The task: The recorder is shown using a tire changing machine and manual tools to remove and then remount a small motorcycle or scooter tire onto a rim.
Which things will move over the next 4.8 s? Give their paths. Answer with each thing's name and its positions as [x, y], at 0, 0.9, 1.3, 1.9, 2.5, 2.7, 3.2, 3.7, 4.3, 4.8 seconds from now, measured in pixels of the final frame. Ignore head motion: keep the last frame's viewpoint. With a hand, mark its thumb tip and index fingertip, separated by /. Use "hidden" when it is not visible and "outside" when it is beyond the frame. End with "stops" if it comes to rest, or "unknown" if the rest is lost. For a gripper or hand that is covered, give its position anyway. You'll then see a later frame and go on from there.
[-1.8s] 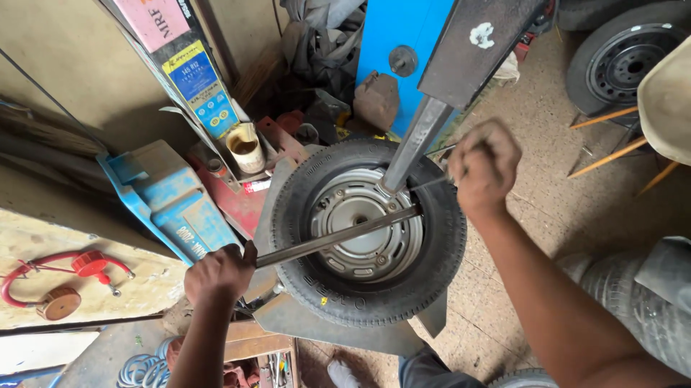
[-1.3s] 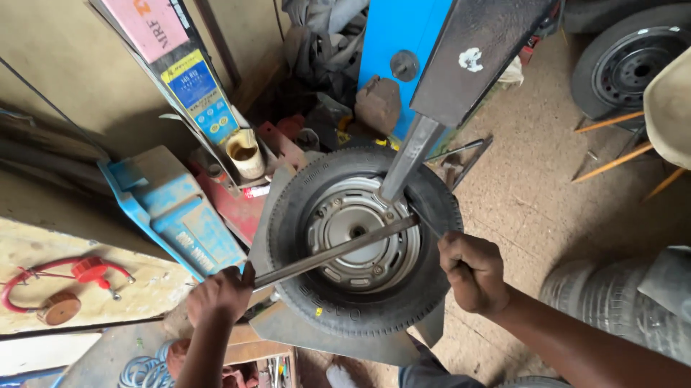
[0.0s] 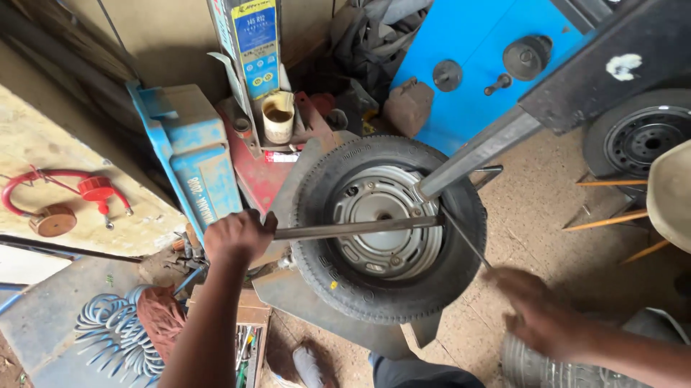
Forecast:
long steel tire lever: [329, 231] [343, 240] [322, 249] [322, 249] [322, 249] [337, 241] [357, 243] [344, 251] [350, 247] [342, 227]
green-handled screwdriver: [478, 257] [442, 271] [269, 324] [255, 374] [234, 368] stops
black rubber tire: [387, 228] [387, 228] [387, 228] [387, 228] [387, 228] [387, 228] [409, 216] stops
silver steel wheel rim: [384, 221] [384, 221] [384, 221] [384, 221] [384, 221] [384, 221] [402, 210] stops
tire changer's metal turntable: [365, 244] [365, 244] [365, 244] [365, 244] [365, 244] [365, 244] [384, 236] stops
left hand: [276, 217]/[253, 226] [292, 226]/[271, 215] [297, 359]/[302, 359] outside [249, 322]/[220, 313] [316, 226]/[289, 203] [311, 244]/[256, 245] [321, 238]/[291, 266] [321, 226]/[299, 250] [317, 205]/[295, 228]
right hand: [500, 315]/[493, 287] [476, 338]/[477, 330] [378, 343]/[370, 322] [447, 274]/[448, 271] [507, 220]/[507, 218] [502, 184]/[501, 188] [460, 162]/[450, 174] [461, 162]/[449, 171] [467, 159]/[456, 165] [476, 168]/[470, 172]

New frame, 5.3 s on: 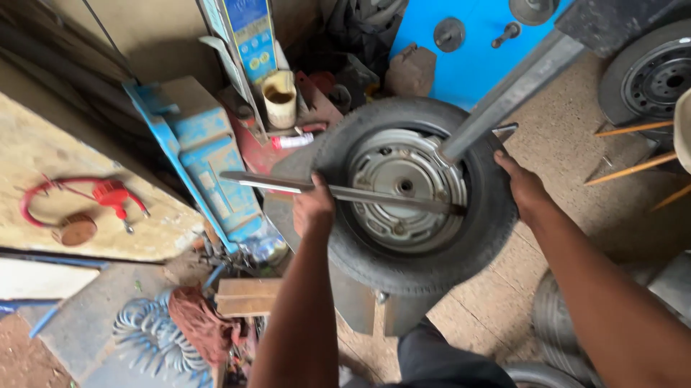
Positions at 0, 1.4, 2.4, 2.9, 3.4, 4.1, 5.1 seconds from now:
long steel tire lever: [343, 193] [357, 197] [357, 197] [357, 197] [357, 197] [336, 199] [336, 167]
black rubber tire: [412, 195] [427, 205] [418, 206] [422, 200] [417, 195] [410, 197] [394, 187]
left hand: [316, 170]/[301, 196] outside outside unknown
right hand: [496, 154]/[490, 166] [479, 165]/[486, 180] [473, 166]/[476, 181] [479, 161]/[481, 174] [477, 154]/[472, 164] [471, 137]/[471, 151] [487, 173]/[484, 188]

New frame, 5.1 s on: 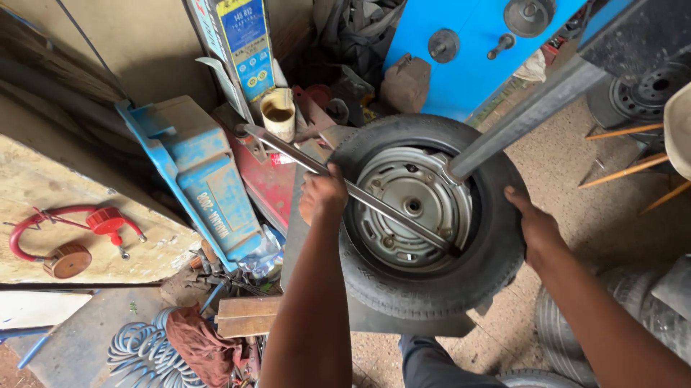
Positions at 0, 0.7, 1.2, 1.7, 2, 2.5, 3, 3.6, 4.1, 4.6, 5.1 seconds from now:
long steel tire lever: [350, 189] [364, 171] [365, 154] [304, 145] [336, 290] [547, 294] [535, 269] [473, 232] [421, 214] hidden hidden
black rubber tire: [421, 216] [422, 221] [410, 215] [420, 214] [426, 214] [485, 211] [445, 183] [417, 192] [379, 216] [444, 175] [460, 189]
silver steel wheel rim: [413, 207] [410, 212] [398, 210] [402, 204] stops
tire changer's metal turntable: [397, 232] [391, 237] [381, 230] [385, 229] stops
tire changer swing arm with mounting head: [602, 59] [602, 59] [602, 59] [602, 59] [602, 59] [602, 59] [602, 59] [602, 59] [602, 59] [602, 59] [585, 36]
left hand: [333, 165]/[311, 180] [352, 134]/[332, 146] [362, 116]/[343, 120] [294, 121]/[304, 142] [294, 272]/[321, 271] [506, 305]/[483, 248] [494, 277]/[460, 221] [478, 274]/[438, 232] [430, 284]/[420, 272] [517, 249]/[471, 211] [535, 245]/[497, 224]
right hand: [507, 191]/[501, 204] [511, 229]/[498, 249] unknown

